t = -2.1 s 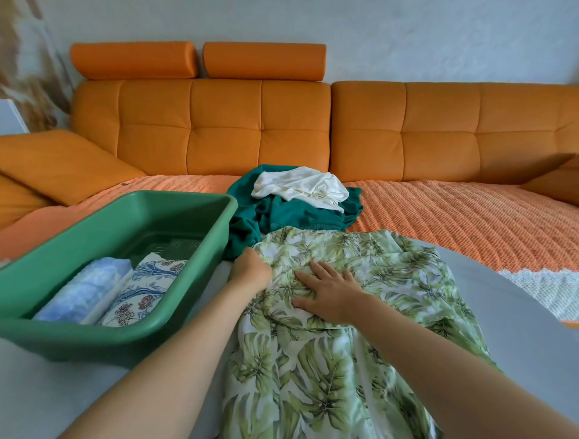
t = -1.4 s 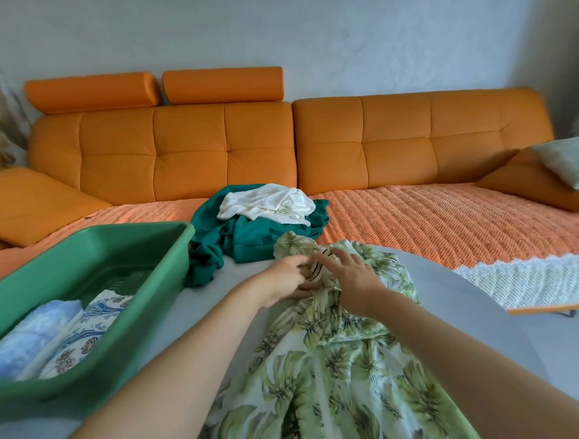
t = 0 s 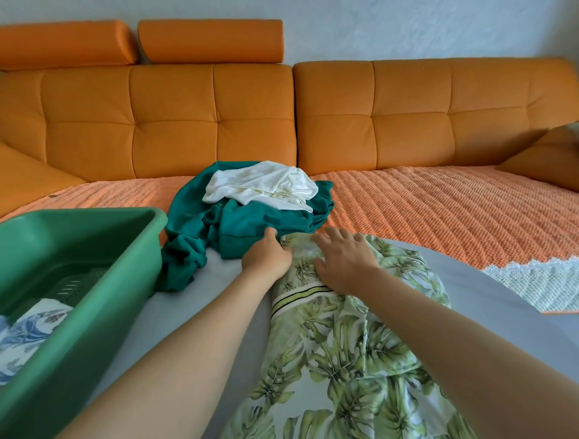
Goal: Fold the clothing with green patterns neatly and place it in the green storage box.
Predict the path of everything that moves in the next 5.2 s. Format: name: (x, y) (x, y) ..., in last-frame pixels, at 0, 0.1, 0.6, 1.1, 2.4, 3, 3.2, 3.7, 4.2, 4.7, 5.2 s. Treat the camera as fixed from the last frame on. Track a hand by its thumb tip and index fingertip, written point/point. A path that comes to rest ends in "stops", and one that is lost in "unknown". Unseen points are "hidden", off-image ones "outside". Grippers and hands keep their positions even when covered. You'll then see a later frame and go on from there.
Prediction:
green leaf-patterned garment: (348, 344) (344, 342) (324, 332) (320, 340) outside outside outside outside outside outside (349, 380)
left hand: (288, 244)/(278, 235) (284, 242)/(285, 224) (262, 241)/(271, 215) (285, 265)/(283, 242) outside outside outside outside outside outside (314, 299)/(306, 271)
right hand: (315, 255)/(315, 236) (309, 257)/(306, 239) (298, 261)/(302, 236) (302, 263)/(307, 239) (313, 432)/outside outside (367, 411)/(382, 427) outside outside outside/(358, 428) (348, 278)/(351, 256)

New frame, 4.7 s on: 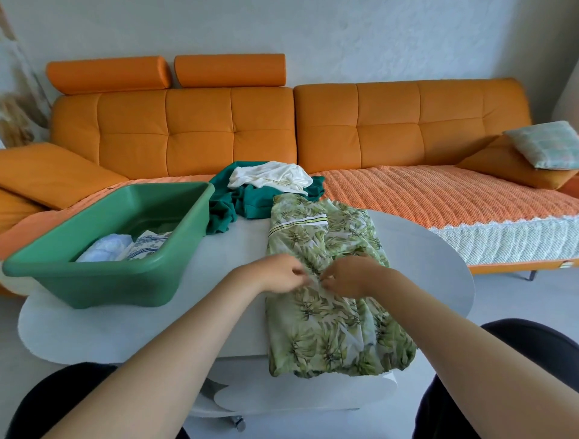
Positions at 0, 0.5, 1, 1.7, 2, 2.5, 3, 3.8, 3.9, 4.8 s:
green leaf-patterned garment: (330, 294) (327, 277) (324, 272) (327, 267) (335, 265) (334, 266) (307, 254) (298, 257) stops
left hand: (316, 279)/(307, 283) (305, 228)/(301, 216) (312, 250)/(305, 226) (307, 215)/(306, 215) (337, 228)/(327, 214) (342, 225)/(328, 213) (304, 185)/(300, 191) (300, 208)/(299, 196) (298, 214)/(292, 201) (284, 213)/(283, 202)
right hand: (322, 277)/(326, 280) (326, 221)/(330, 210) (325, 215)/(317, 209) (318, 219)/(317, 217) (338, 226)/(336, 220) (363, 222)/(370, 230) (308, 201)/(304, 205) (294, 222)/(300, 197) (295, 218)/(300, 198) (296, 220)/(298, 205)

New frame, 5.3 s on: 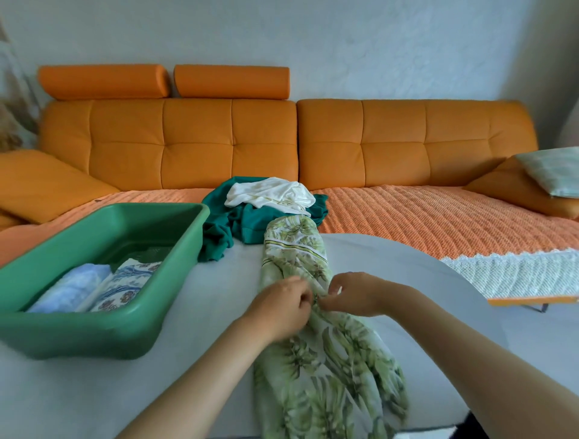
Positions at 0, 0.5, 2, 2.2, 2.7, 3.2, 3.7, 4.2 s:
green leaf-patterned garment: (312, 326) (318, 341) (289, 342) (288, 344) (288, 349) (290, 347) (291, 324) (291, 290)
left hand: (305, 296)/(308, 300) (310, 360)/(335, 372) (252, 319)/(243, 294) (270, 297)/(280, 274) outside/(285, 342) outside/(284, 368) (281, 435)/(285, 340) (261, 286)/(251, 264)
right hand: (320, 301)/(335, 297) (323, 317)/(330, 309) (286, 348)/(284, 326) (293, 311)/(289, 285) (282, 359)/(286, 308) outside/(281, 377) (317, 346)/(310, 332) (319, 283)/(321, 250)

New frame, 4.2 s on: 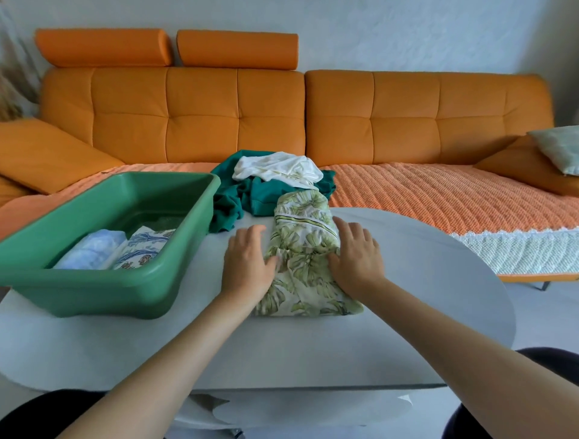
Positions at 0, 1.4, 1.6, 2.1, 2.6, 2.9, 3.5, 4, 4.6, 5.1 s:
green leaf-patterned garment: (305, 258) (303, 255) (304, 251) (305, 250) (308, 258) (311, 250) (304, 252) (302, 245) (315, 257) (308, 252)
left hand: (276, 254)/(265, 233) (285, 305)/(297, 276) (257, 289)/(294, 264) (282, 304)/(302, 258) (276, 261)/(288, 260) (289, 247)/(301, 229) (291, 265)/(295, 245) (300, 288)/(302, 249) (285, 260)/(305, 227) (317, 288)/(298, 246)
right hand: (332, 252)/(335, 220) (327, 313)/(336, 294) (332, 302)/(356, 296) (334, 300)/(317, 264) (348, 257)/(359, 268) (341, 253)/(355, 265) (315, 289)/(312, 249) (332, 281)/(318, 264) (332, 251)/(323, 235) (320, 267)/(315, 240)

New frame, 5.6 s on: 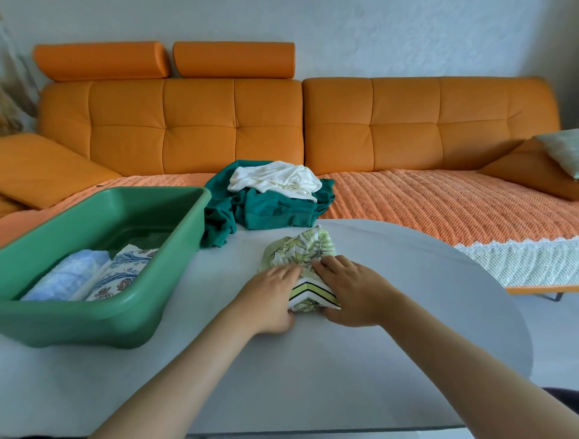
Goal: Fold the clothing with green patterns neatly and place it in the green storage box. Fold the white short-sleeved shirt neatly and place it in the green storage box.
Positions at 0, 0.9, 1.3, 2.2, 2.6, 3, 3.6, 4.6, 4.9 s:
green leaf-patterned garment: (301, 270) (307, 273) (304, 275) (304, 267) (239, 202) (132, 205) (148, 243) (147, 233) (147, 233)
left hand: (292, 307)/(303, 260) (290, 258)/(305, 234) (295, 261)/(299, 247) (280, 272)/(297, 254) (198, 199)/(230, 196) (97, 206)/(132, 181) (121, 254)/(148, 225) (139, 183)/(146, 183) (201, 138)/(209, 143)
right hand: (320, 308)/(314, 258) (319, 263)/(312, 245) (309, 271)/(308, 250) (325, 274)/(309, 253) (270, 215)/(257, 194) (172, 206)/(142, 182) (173, 244)/(150, 228) (154, 184)/(155, 187) (239, 165)/(232, 167)

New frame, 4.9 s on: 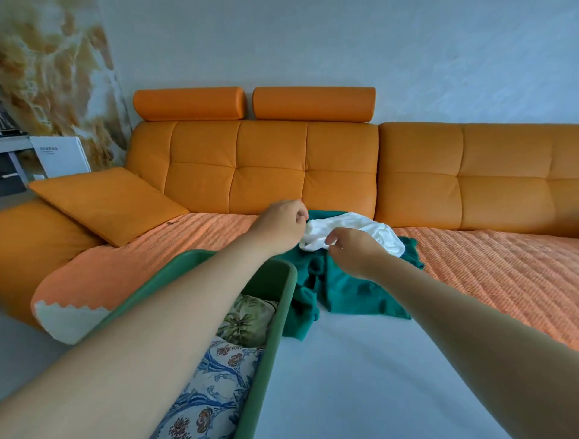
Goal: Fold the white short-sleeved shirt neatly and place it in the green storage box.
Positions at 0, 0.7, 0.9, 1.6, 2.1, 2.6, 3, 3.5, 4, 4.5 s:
white short-sleeved shirt: (353, 232) (352, 237) (353, 236) (389, 263) (440, 397) (420, 399) (385, 393) (396, 394) (389, 394) (386, 395)
left hand: (299, 213)/(306, 217) (342, 257)/(337, 237) (329, 245)/(330, 247) (374, 279)/(378, 291) outside (380, 420)/(398, 378) (329, 384)/(319, 376) (365, 378)/(377, 387) (376, 388)/(391, 376) (385, 432)/(403, 391)
right hand: (336, 244)/(326, 243) (361, 257)/(350, 229) (356, 256)/(352, 230) (405, 291)/(403, 285) outside (499, 409)/(448, 365) (458, 385)/(441, 371) (441, 410)/(434, 378) (420, 378)/(418, 383) outside/(402, 412)

